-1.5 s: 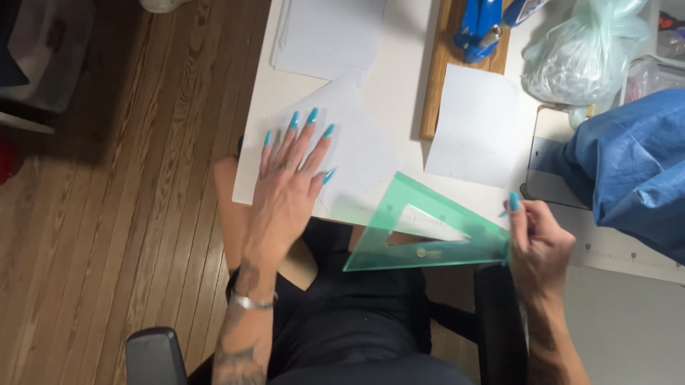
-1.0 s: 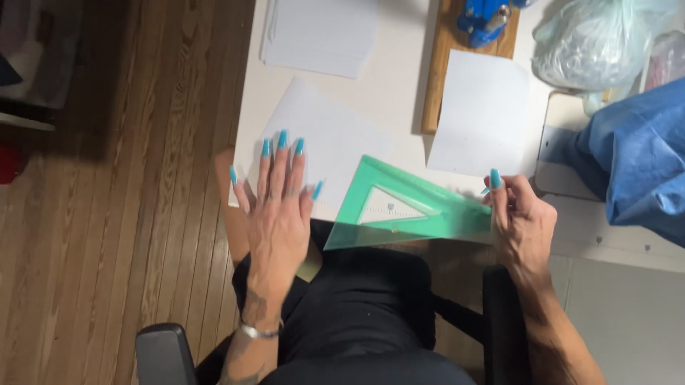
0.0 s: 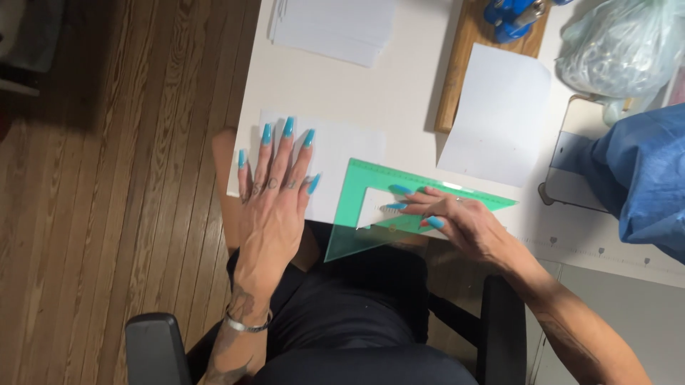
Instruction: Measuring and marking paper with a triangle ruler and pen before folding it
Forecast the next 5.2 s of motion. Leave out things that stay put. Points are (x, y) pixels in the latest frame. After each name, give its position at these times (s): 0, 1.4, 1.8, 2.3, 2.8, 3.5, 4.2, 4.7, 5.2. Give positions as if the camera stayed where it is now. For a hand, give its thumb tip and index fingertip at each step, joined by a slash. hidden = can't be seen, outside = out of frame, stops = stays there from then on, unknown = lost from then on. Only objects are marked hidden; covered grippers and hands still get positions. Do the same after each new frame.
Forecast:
left hand: (311, 185)/(309, 146) (311, 187)/(311, 147) (311, 188)/(311, 148) (309, 186)/(309, 149) (315, 190)/(310, 149) (319, 189)/(311, 151) (317, 190)/(311, 152) (380, 241)/(381, 203) (373, 232)/(373, 197)
right hand: (430, 221)/(422, 222) (416, 215)/(415, 215) (419, 215)/(415, 217) (417, 215)/(415, 216) (418, 215)/(416, 216) (418, 214)/(416, 216) (420, 215)/(418, 216) (420, 218)/(410, 208) (422, 217)/(410, 209)

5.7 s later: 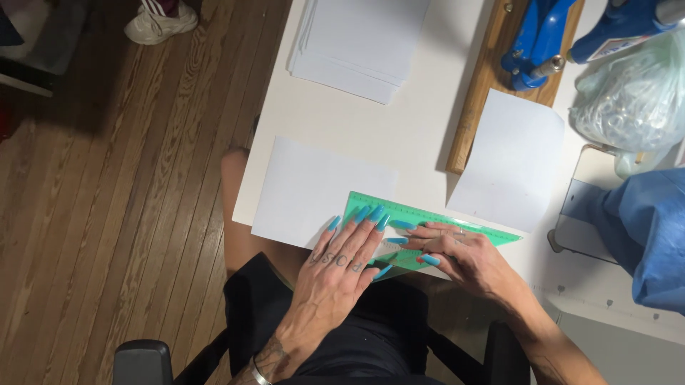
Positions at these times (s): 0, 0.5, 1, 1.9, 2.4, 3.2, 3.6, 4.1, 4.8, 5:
green triangle ruler: (396, 240) (394, 239) (390, 244) (388, 248) (387, 245) (387, 245) (383, 247) stops
small red marking tool: (420, 260) (418, 260) (417, 261) hidden hidden (355, 197) hidden hidden hidden hidden
left hand: (377, 266)/(380, 231) (379, 261)/(380, 227) (389, 280)/(376, 230) (383, 283)/(371, 232) (387, 281)/(374, 233) (383, 280)/(371, 232) stops
right hand: (428, 261)/(414, 249) (426, 259)/(416, 251) (429, 260)/(411, 249) (425, 178)/(415, 181) (452, 195)/(449, 220) (361, 194)/(368, 197) (353, 191)/(364, 191) (350, 191)/(364, 194) stops

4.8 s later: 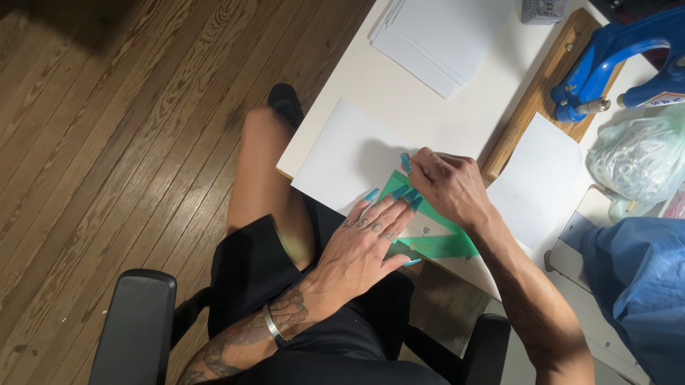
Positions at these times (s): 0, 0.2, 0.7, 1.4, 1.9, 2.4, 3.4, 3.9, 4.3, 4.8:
green triangle ruler: (418, 227) (420, 228) (428, 229) (424, 234) (420, 244) (424, 241) stops
small red marking tool: hidden hidden (459, 149) (439, 123) (436, 122) (433, 126) (432, 127) (431, 128) (431, 129) (477, 104)
left hand: (409, 258)/(415, 210) (409, 260)/(416, 211) (416, 261)/(421, 211) (405, 267)/(414, 222) (398, 284)/(410, 232) (404, 279)/(415, 227) (409, 279)/(418, 227) stops
right hand: (410, 165)/(418, 174) (407, 168)/(421, 177) (473, 149)/(461, 161) (453, 117)/(441, 139) (452, 115)/(439, 136) (449, 117)/(438, 139) (447, 118)/(436, 139) (445, 119)/(434, 140) (445, 119)/(436, 141) (477, 113)/(465, 128)

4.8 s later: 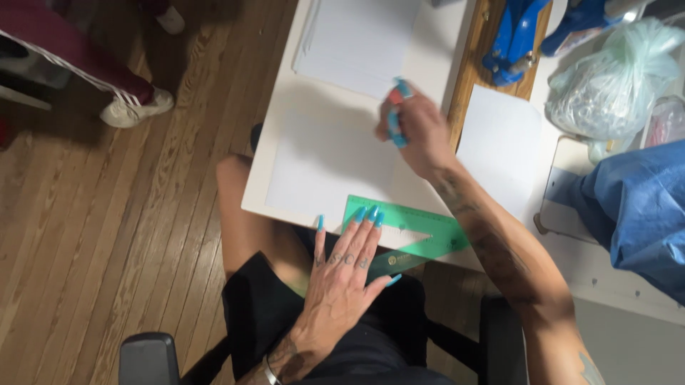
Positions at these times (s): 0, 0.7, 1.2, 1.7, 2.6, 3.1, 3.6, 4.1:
green triangle ruler: (393, 237) (390, 238) (383, 239) (377, 241) (376, 243) (375, 243) (379, 244) (393, 235)
small red marking tool: (395, 97) (364, 191) hidden hidden hidden hidden (351, 189) hidden
left hand: (391, 279)/(378, 227) (387, 280)/(374, 224) (384, 281)/(369, 225) (381, 281)/(366, 227) (379, 277)/(368, 227) (379, 277)/(367, 226) (380, 276)/(368, 227) (395, 283)/(380, 249)
right hand: (398, 105)/(393, 122) (371, 185)/(377, 198) (354, 187)/(371, 195) (351, 189)/(362, 192) (351, 188)/(365, 196) (345, 193)/(359, 198) (354, 188)/(363, 190) (502, 224)/(493, 218)

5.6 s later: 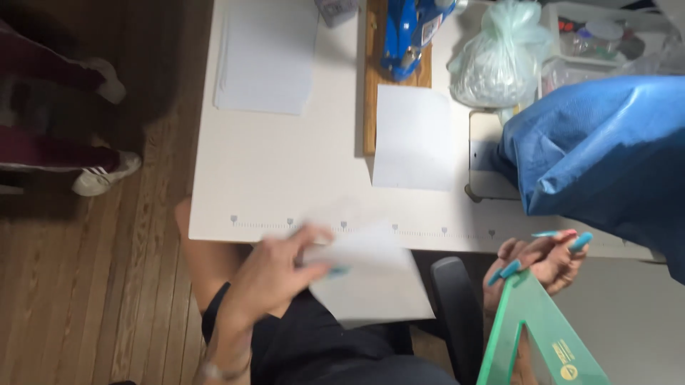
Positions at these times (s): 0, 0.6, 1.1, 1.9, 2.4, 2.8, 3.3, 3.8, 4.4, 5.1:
green triangle ruler: (532, 348) (526, 327) (433, 258) (425, 202) stops
white paper sheet: (369, 274) (421, 124) stops
white paper sheet: hidden (261, 53) (265, 45) (193, 44) (319, 249) (286, 222) (249, 217) (265, 236) (295, 270) (298, 273)
small red marking tool: (568, 234) (561, 243) (537, 243) (541, 229) (542, 222) stops
left hand: (336, 271)/(327, 247) (274, 82)/(277, 46) (253, 71)/(260, 52) (119, 97)/(127, 87) (276, 214)/(297, 220) (249, 217)/(218, 261) (218, 218)/(237, 209) (252, 229)/(246, 269) (303, 241)/(287, 272) (301, 248)/(291, 273)
right hand: (566, 247)/(572, 246) (572, 256)/(565, 253) (550, 249)/(538, 253) (561, 222)/(565, 230) (462, 272)/(462, 244) (309, 197)/(345, 217) (328, 231)/(306, 225) (282, 302)/(291, 261) (320, 228)/(322, 226) (331, 227)/(318, 225)

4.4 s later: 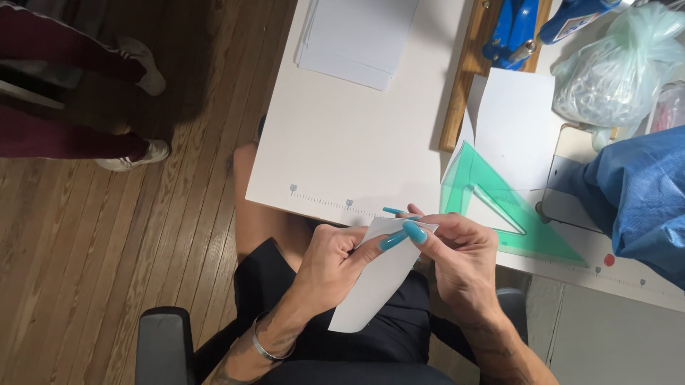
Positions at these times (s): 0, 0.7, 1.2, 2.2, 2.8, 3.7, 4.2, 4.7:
white paper sheet: (377, 267) (381, 272) (243, 226) (374, 298) (359, 298) (380, 264) (343, 147) (393, 191)
small red marking tool: (609, 260) (609, 260) (609, 260) (474, 266) (436, 232) hidden hidden hidden
left hand: (390, 238)/(364, 265) (382, 244)/(364, 265) (221, 184)/(244, 203) (405, 249)/(399, 282) (398, 256)/(386, 286) (370, 211)/(378, 237) (292, 167)/(295, 120) (333, 271)/(311, 199)
right hand: (412, 230)/(414, 228) (429, 233)/(412, 227) (639, 289)/(653, 299) (487, 271)/(471, 264) (431, 237)/(437, 235) (486, 196)/(459, 210) (437, 228)/(415, 228) (448, 182)/(441, 194)

